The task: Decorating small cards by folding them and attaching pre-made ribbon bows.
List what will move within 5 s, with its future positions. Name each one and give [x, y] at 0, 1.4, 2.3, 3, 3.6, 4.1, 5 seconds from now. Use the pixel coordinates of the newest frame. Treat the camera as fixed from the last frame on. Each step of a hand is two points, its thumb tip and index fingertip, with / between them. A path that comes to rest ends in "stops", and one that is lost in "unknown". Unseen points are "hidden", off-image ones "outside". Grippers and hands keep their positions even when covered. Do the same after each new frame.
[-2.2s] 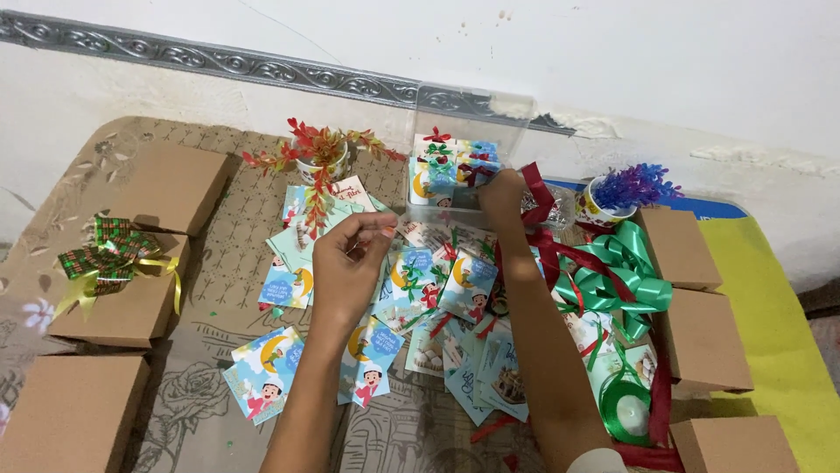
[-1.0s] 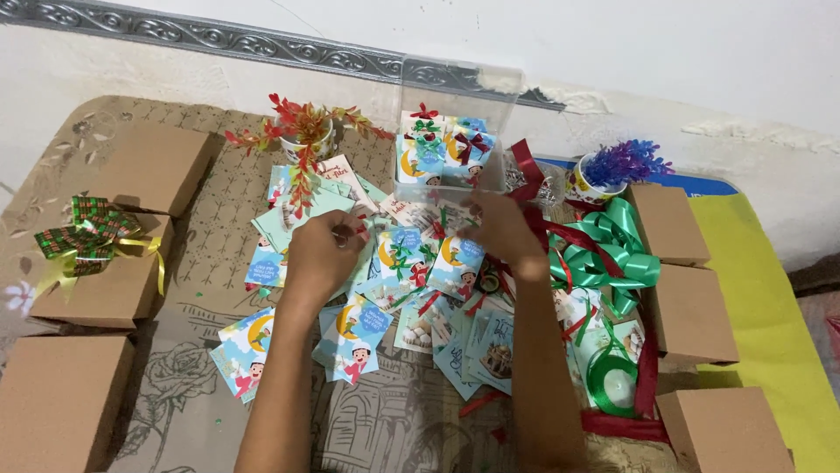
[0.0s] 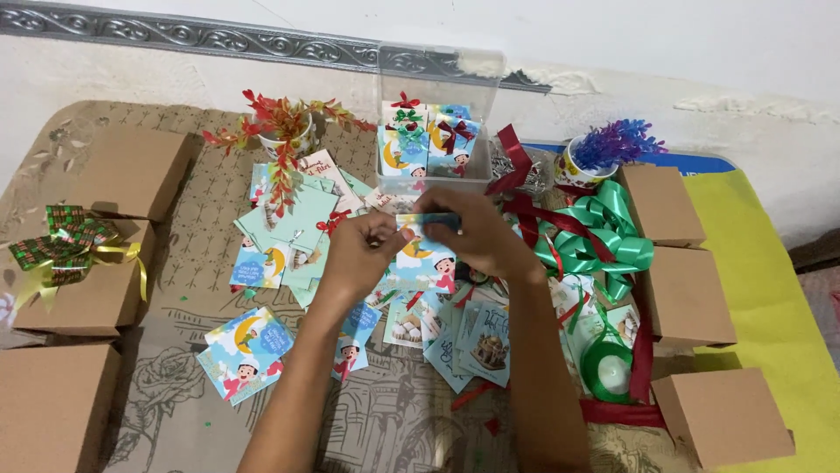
blue card with moon and child illustration: [423, 236] [401, 223] [395, 233] [389, 231] stops
long dark red satin ribbon: [521, 208] [521, 208] [509, 198] stops
left hand: [404, 236]/[404, 234] [400, 226]/[402, 209] [381, 220]/[381, 218] [379, 218]/[376, 215] [377, 220]/[374, 218] [376, 217]/[375, 207] [380, 214]/[395, 214]
right hand: [422, 225]/[414, 216] [401, 209]/[393, 187] [550, 172]/[548, 178] [545, 160]/[547, 169] [560, 159]/[560, 160] [553, 165]/[548, 169] [441, 194]/[441, 191]

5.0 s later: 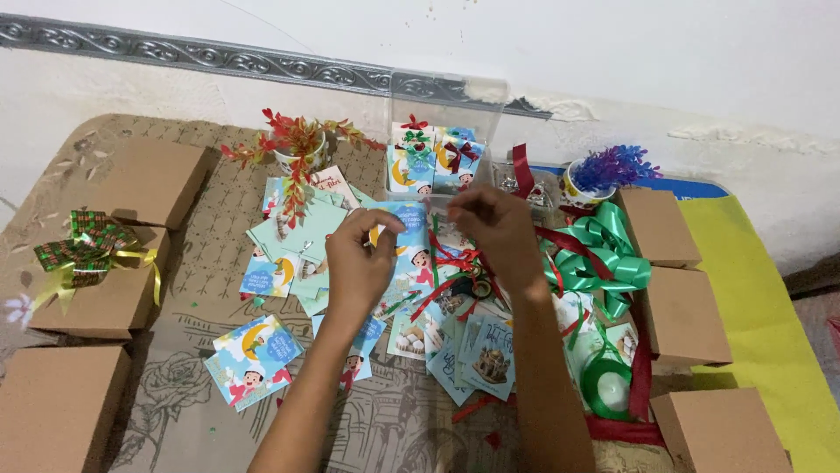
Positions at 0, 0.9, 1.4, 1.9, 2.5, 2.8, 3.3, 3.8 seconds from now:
blue card with moon and child illustration: [398, 242] [395, 237] [373, 225] [359, 221] stops
long dark red satin ribbon: [532, 223] [532, 223] [532, 223] [532, 223] [504, 207] [518, 211] stops
left hand: [389, 227]/[404, 227] [402, 218]/[404, 214] [371, 209]/[375, 190] [359, 218]/[364, 195] [360, 215]/[365, 191] [363, 217]/[367, 192] [365, 215]/[371, 192] [377, 218]/[377, 198]
right hand: [448, 210]/[447, 207] [436, 214]/[426, 223] [536, 182]/[537, 185] [506, 162]/[507, 164] [508, 184]/[507, 179] [521, 172]/[519, 167] [529, 159]/[525, 151] [502, 158]/[493, 162]

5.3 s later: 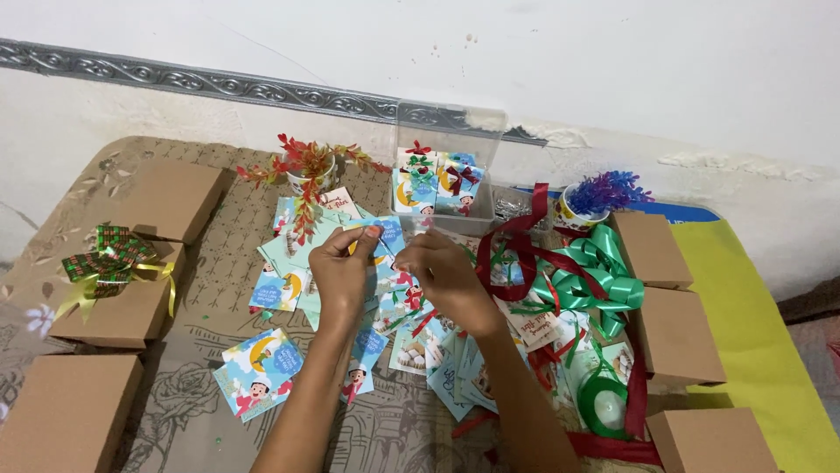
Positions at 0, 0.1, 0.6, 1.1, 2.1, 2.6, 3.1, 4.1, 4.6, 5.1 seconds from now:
blue card with moon and child illustration: [378, 250] [377, 247] [386, 252] [384, 252] [407, 246] [409, 244] [408, 238] [408, 244] [411, 243] [418, 235]
small metal pin: [396, 263] [405, 253] [417, 236] [400, 247] [424, 238] [421, 237] [413, 242] [414, 241] hidden hidden
left hand: [374, 226]/[377, 227] [372, 224]/[375, 225] [383, 228]/[385, 230] [383, 227]/[386, 227] [403, 249]/[386, 215] [409, 249]/[393, 216] [404, 250]/[399, 229] [404, 244]/[398, 227] [401, 244]/[401, 225] [413, 253]/[409, 227]
right hand: [399, 256]/[399, 270] [409, 248]/[405, 255] [428, 237]/[421, 231] [407, 248]/[406, 249] [431, 239]/[425, 244] [424, 242]/[424, 242] [414, 250]/[415, 252] [421, 245]/[422, 255] [424, 245]/[423, 255] [429, 241]/[427, 250]

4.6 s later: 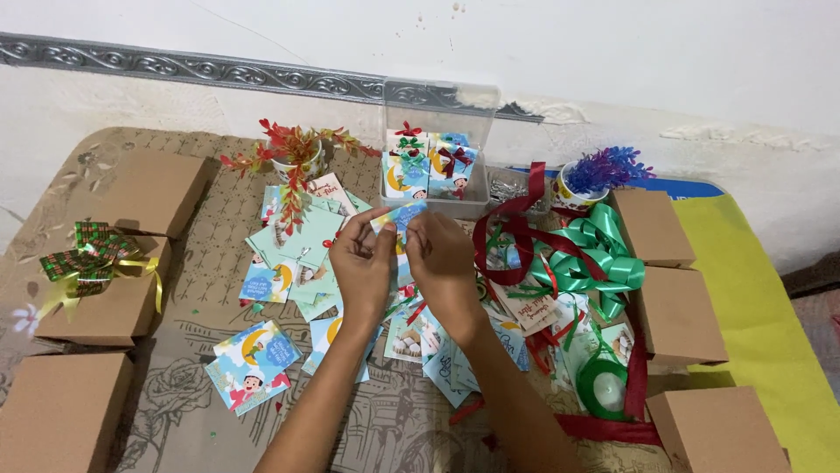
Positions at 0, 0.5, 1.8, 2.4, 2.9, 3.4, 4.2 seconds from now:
left hand: [390, 231]/[389, 212] [403, 240]/[397, 213] [393, 238]/[389, 206] [404, 237]/[407, 212] [406, 237]/[409, 213] [407, 237]/[413, 214] [412, 236]/[417, 217]
right hand: [414, 231]/[413, 242] [419, 227]/[417, 237] [425, 230]/[420, 237] [421, 232]/[415, 238] [422, 233]/[413, 235] [422, 233]/[413, 237] [434, 229]/[425, 233]

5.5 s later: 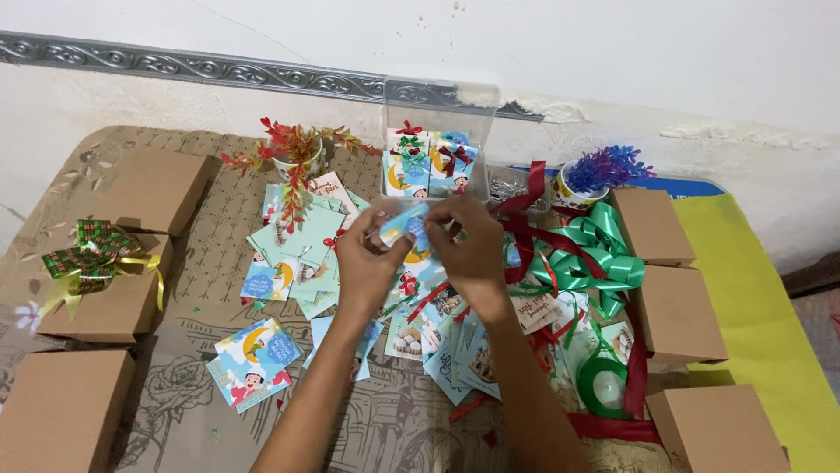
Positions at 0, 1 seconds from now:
left hand: [412, 240]/[399, 206] [420, 237]/[412, 223]

